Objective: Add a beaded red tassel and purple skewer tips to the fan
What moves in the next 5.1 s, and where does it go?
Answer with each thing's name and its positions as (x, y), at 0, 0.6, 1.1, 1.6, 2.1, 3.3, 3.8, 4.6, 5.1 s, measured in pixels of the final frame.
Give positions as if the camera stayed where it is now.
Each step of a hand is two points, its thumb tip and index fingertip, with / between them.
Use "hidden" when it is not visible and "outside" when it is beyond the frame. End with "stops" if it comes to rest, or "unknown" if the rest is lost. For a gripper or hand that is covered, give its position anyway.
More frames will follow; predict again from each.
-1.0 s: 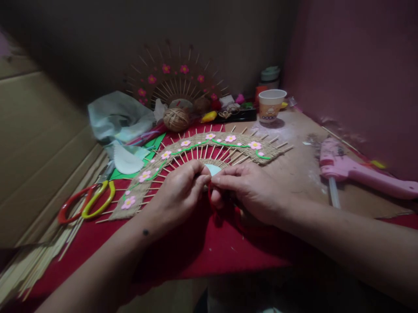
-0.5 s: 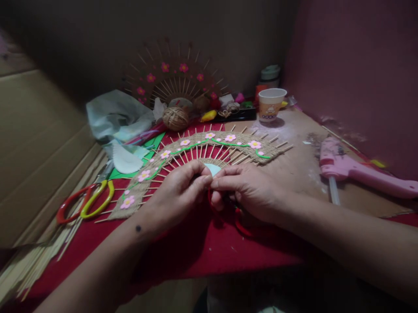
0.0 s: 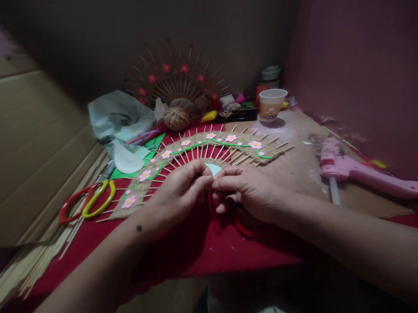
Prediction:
beaded red tassel: (238, 217) (236, 216) (236, 212) (237, 214) (238, 214) (240, 211) (236, 214) (203, 229) (183, 239)
pink hot glue gun: (357, 170) (357, 170) (357, 170) (357, 170) (357, 170) (357, 170) (357, 170) (355, 163) outside
left hand: (214, 177)/(210, 188) (210, 168)/(209, 173) (213, 177)/(215, 171) (218, 176)/(215, 174) (216, 176)/(220, 171) (218, 181)/(219, 177) (214, 179)/(214, 184) unknown
right hand: (212, 189)/(216, 190) (210, 183)/(216, 186) (214, 177)/(218, 181) (213, 176)/(217, 180) (214, 177)/(217, 183) (211, 179)/(218, 187) (216, 181)/(218, 183) (358, 177)/(350, 138) (407, 157)/(383, 153)

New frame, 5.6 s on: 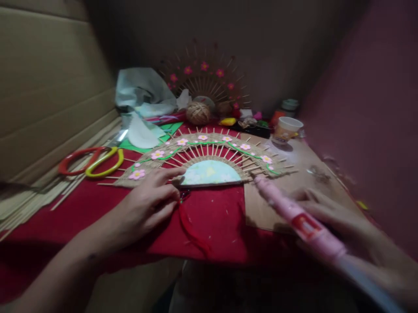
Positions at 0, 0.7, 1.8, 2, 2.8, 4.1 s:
beaded red tassel: (186, 222) (178, 220) (177, 222) stops
pink hot glue gun: (302, 222) (242, 229) (240, 228) (238, 227) (238, 228) (245, 229)
left hand: (174, 202)/(177, 207) (165, 216)/(169, 218) stops
right hand: (303, 226)/(275, 205) (266, 230)/(249, 228) (264, 228)/(249, 229) (260, 226)/(244, 225) (260, 226)/(244, 226) (266, 226)/(248, 224)

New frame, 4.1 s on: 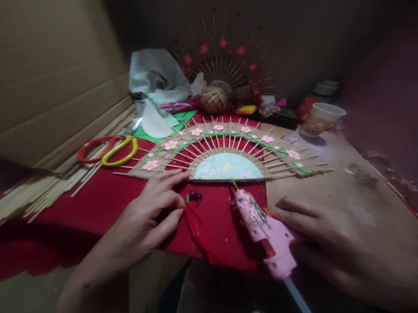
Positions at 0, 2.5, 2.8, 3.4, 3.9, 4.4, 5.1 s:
beaded red tassel: (192, 221) (199, 239) (225, 236) (247, 212) (234, 201) (235, 202) (247, 214)
pink hot glue gun: (266, 233) (388, 208) stops
left hand: (179, 212)/(182, 215) (206, 201)/(209, 212) (230, 200)/(235, 209) (223, 194)/(221, 202) (225, 190)/(224, 197) (228, 192)/(227, 198) (228, 194)/(226, 196)

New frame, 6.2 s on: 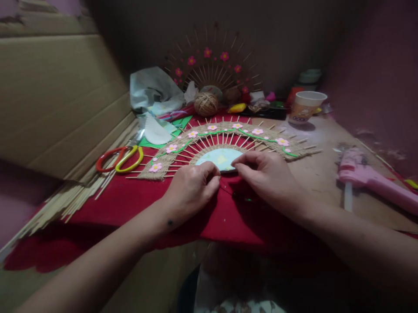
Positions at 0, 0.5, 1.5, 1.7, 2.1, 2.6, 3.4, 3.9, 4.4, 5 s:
beaded red tassel: (247, 199) (248, 192) (235, 180) (234, 182) (230, 182) (223, 184) (237, 181) stops
left hand: (215, 178)/(217, 182) (219, 174)/(215, 180) (219, 172)/(219, 169) (219, 174)/(219, 172) (213, 172)/(215, 173) (213, 174)/(213, 175) (210, 174)/(213, 174) (180, 165)/(188, 162) (73, 167)/(78, 165) (99, 183)/(106, 186)
right hand: (239, 168)/(231, 172) (235, 167)/(229, 167) (232, 165)/(230, 168) (231, 166)/(229, 169) (228, 168)/(229, 167) (228, 165)/(226, 167) (243, 150)/(234, 152) (263, 133)/(253, 142) (239, 165)/(238, 170) (238, 167)/(241, 175)

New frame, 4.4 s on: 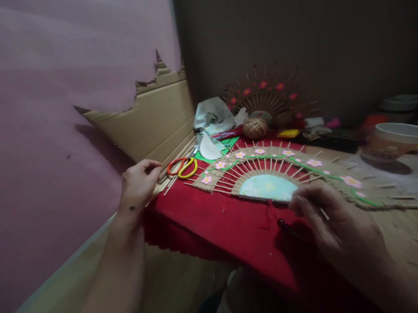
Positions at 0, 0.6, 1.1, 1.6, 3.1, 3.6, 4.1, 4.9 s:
left hand: (160, 168)/(161, 167) (169, 182)/(170, 185) unknown
right hand: (298, 199)/(296, 203) (296, 200)/(298, 209) (298, 205)/(299, 208) (293, 199)/(288, 200) outside outside (346, 173)/(351, 180) (275, 190)/(276, 197)

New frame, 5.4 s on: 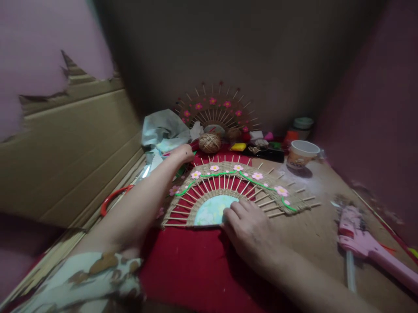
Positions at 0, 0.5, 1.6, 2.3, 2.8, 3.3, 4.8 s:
short bamboo skewer: hidden (182, 142) (198, 249) (216, 227) stops
left hand: (194, 154)/(190, 152) (174, 130)/(178, 133) (210, 220)/(209, 206) (210, 232)/(214, 233) (211, 230)/(213, 233) (211, 234)/(212, 239) (208, 233)/(210, 236)
right hand: (225, 219)/(227, 224) (227, 219)/(229, 224) (235, 218)/(229, 216) (227, 229)/(228, 217) (233, 222)/(229, 216) (233, 218)/(229, 217) (231, 214)/(231, 224)

